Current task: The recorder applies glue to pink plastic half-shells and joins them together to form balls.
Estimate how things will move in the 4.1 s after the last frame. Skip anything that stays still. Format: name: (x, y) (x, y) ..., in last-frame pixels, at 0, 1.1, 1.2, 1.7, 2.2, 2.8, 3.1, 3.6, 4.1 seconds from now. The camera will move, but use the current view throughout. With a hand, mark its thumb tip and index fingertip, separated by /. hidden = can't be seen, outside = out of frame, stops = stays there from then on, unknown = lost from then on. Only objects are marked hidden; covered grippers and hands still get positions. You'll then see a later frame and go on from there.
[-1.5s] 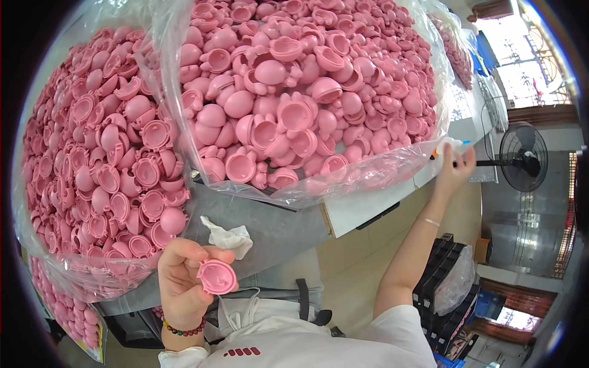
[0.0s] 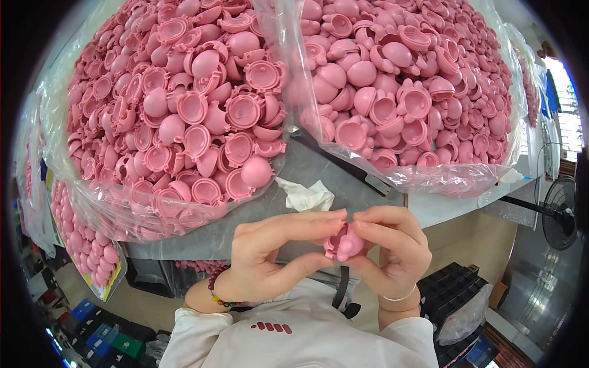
glue bottle with blue nozzle: (512, 177) (512, 177) (512, 177) (512, 177) (511, 177) (531, 195) (500, 232) (393, 208) hidden
pink half-shell with tabs: (334, 242) (342, 241) (344, 237) (335, 249) (328, 275) (317, 267) (305, 269) (286, 269) (277, 273)
pink half-shell with ears: (350, 243) (352, 243) (350, 242) (339, 254) (330, 279) (318, 270) (307, 271) (287, 270) (278, 274)
left hand: (327, 264)/(331, 225) (331, 259)/(341, 223) (335, 265)/(342, 223) (338, 280)/(340, 233) (323, 310)/(338, 252) (306, 306)/(334, 235) (295, 307)/(319, 253) (277, 303)/(300, 250) (246, 301)/(293, 259)
right hand: (341, 259)/(354, 228) (343, 251)/(358, 226) (337, 254)/(357, 233) (446, 240)/(455, 237) (507, 187)/(513, 186) (531, 197)/(529, 188) (505, 248)/(499, 206) (406, 219)/(375, 180) unknown

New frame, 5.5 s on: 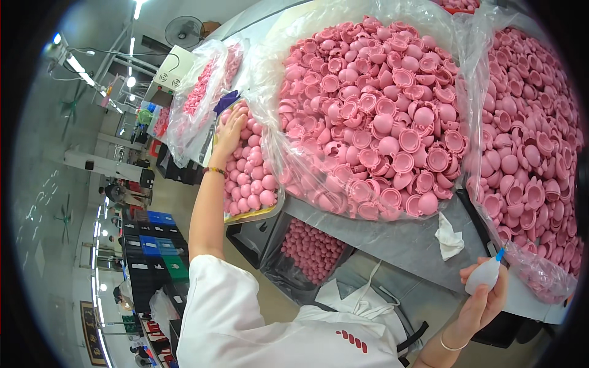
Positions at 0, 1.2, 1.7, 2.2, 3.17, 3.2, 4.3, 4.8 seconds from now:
glue bottle with blue nozzle: (484, 275) (482, 275) (482, 275) (483, 275) (480, 276) (480, 276) (506, 280) (492, 279)
pink half-shell with tabs: hidden hidden hidden hidden (328, 81) (327, 80) (448, 249) (450, 250)
left hand: (243, 120)/(247, 112) (263, 145)/(257, 124) (232, 153)/(228, 131) (243, 167)/(233, 145) (325, 74)/(332, 67) (322, 75)/(330, 69) (436, 273)/(454, 224) (435, 268)/(452, 231)
right hand: (486, 286)/(484, 260) (485, 285)/(486, 258) (486, 285)/(487, 258) (488, 286)/(489, 258) (481, 287)/(484, 260) (480, 287)/(482, 261) (503, 321)/(519, 259) (480, 338)/(484, 271)

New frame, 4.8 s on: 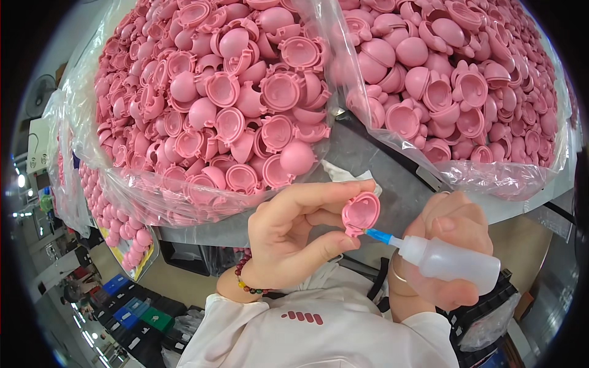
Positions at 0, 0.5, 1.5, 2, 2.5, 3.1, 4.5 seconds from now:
glue bottle with blue nozzle: (449, 261) (449, 256) (449, 266) (544, 235) (544, 194) (550, 194) (550, 194)
pink half-shell with tabs: (361, 213) (361, 214) (354, 209) (345, 220) (332, 219) (355, 237) (375, 230)
left hand: (351, 241)/(351, 186) (357, 257)/(349, 189) (348, 238)/(335, 194) (322, 255)/(338, 183) (312, 248)/(329, 182) (340, 274)/(342, 208) (367, 277)/(373, 222)
right hand: (454, 329)/(428, 235) (451, 332)/(442, 208) (453, 323)/(438, 231) (546, 249)/(557, 226) (550, 199)/(562, 203) (477, 147)/(489, 123) (367, 251)/(395, 226)

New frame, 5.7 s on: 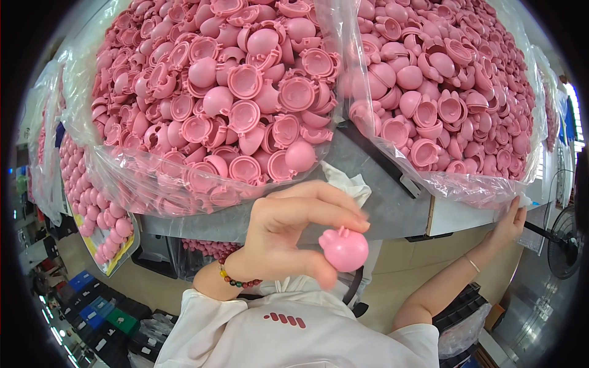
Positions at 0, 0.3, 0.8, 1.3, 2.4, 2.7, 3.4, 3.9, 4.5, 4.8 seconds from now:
glue bottle with blue nozzle: (520, 201) (516, 249) (416, 209) (404, 225) (409, 227) (420, 238) (441, 237) (479, 260) (454, 266) (458, 262)
pink half-shell with tabs: (344, 247) (330, 244) (322, 243) (88, 211) hidden hidden hidden hidden hidden hidden
pink half-shell with ears: (346, 251) (330, 246) (323, 244) (88, 211) hidden hidden hidden hidden hidden hidden
pink half-shell with tabs: hidden hidden hidden hidden (150, 32) (205, 71) (374, 221) (366, 220) (369, 224) (369, 225)
left hand: (343, 286)/(354, 221) (307, 277)/(335, 221) (324, 279)/(342, 233) (95, 207)/(84, 196) (142, 41)/(152, 17) (145, 117)/(164, 103) (365, 247)/(383, 193) (351, 247)/(362, 195) (351, 246)/(362, 201) (353, 248)/(364, 202)
right hand: (516, 199)/(519, 196) (517, 257)/(518, 226) (429, 218)/(404, 176) (416, 226)/(395, 186) (404, 233)/(387, 195) (422, 241)/(400, 196) (440, 262)/(424, 204) (444, 329)/(450, 244) (426, 320)/(434, 236) (439, 324)/(440, 229)

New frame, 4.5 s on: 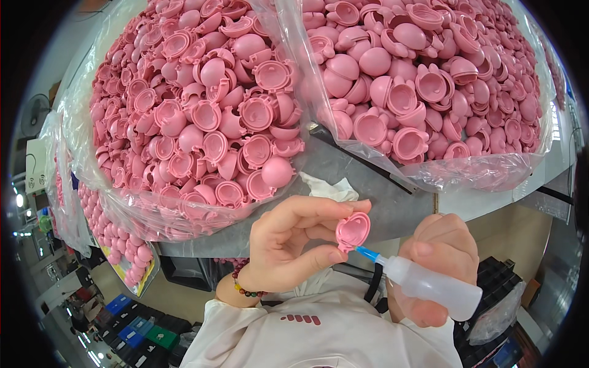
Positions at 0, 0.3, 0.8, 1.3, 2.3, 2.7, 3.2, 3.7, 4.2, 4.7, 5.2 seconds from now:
glue bottle with blue nozzle: (431, 285) (435, 281) (442, 272) (442, 275) (530, 194) (529, 187) stops
pink half-shell with tabs: (353, 231) (354, 232) (353, 234) (350, 232) (338, 247) (341, 248) (346, 243) (339, 240) (361, 244) (357, 240) (352, 258)
pink half-shell with ears: hidden hidden hidden hidden hidden hidden (474, 135) (393, 214) (374, 244) (361, 247) (355, 262)
left hand: (338, 255)/(342, 208) (340, 257)/(344, 210) (345, 266)/(341, 210) (337, 258)/(334, 216) (313, 253)/(344, 205) (322, 257)/(343, 211) (329, 259)/(342, 209) (322, 260)/(336, 204) (357, 271)/(354, 228) (360, 292)/(355, 224) (360, 290)/(360, 240)
right hand: (407, 338)/(416, 245) (424, 343)/(422, 236) (439, 333)/(431, 226) (439, 331)/(433, 232) (541, 192)/(551, 190) (542, 185)/(559, 195) (470, 147)/(481, 124) (401, 227)/(402, 202) (364, 264)/(383, 224) (360, 255)/(371, 244) (548, 210)/(553, 206)

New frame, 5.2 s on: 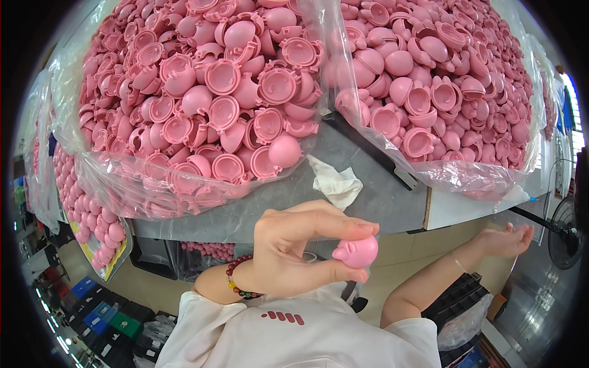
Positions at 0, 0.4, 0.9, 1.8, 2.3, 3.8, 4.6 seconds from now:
glue bottle with blue nozzle: (516, 196) (517, 191) (464, 283) (419, 288) (451, 253) (360, 258) (427, 257)
pink half-shell with tabs: (355, 248) (320, 234) (325, 249) hidden hidden hidden hidden
pink half-shell with ears: (358, 253) (321, 237) (326, 250) hidden hidden hidden hidden
pink half-shell with tabs: hidden hidden hidden hidden hidden (307, 241) (350, 228)
left hand: (359, 282)/(366, 230) (287, 250)/(350, 216) (301, 294)/(351, 230) (145, 151)/(138, 127) (127, 151)/(127, 135) (315, 261)/(331, 231) (341, 262)/(344, 201)
right hand: (526, 225)/(531, 223) (521, 190)/(519, 186) (499, 264)/(485, 190) (437, 258)/(447, 204) (439, 269)/(442, 209) (478, 280)/(458, 215) (443, 308)/(413, 230)

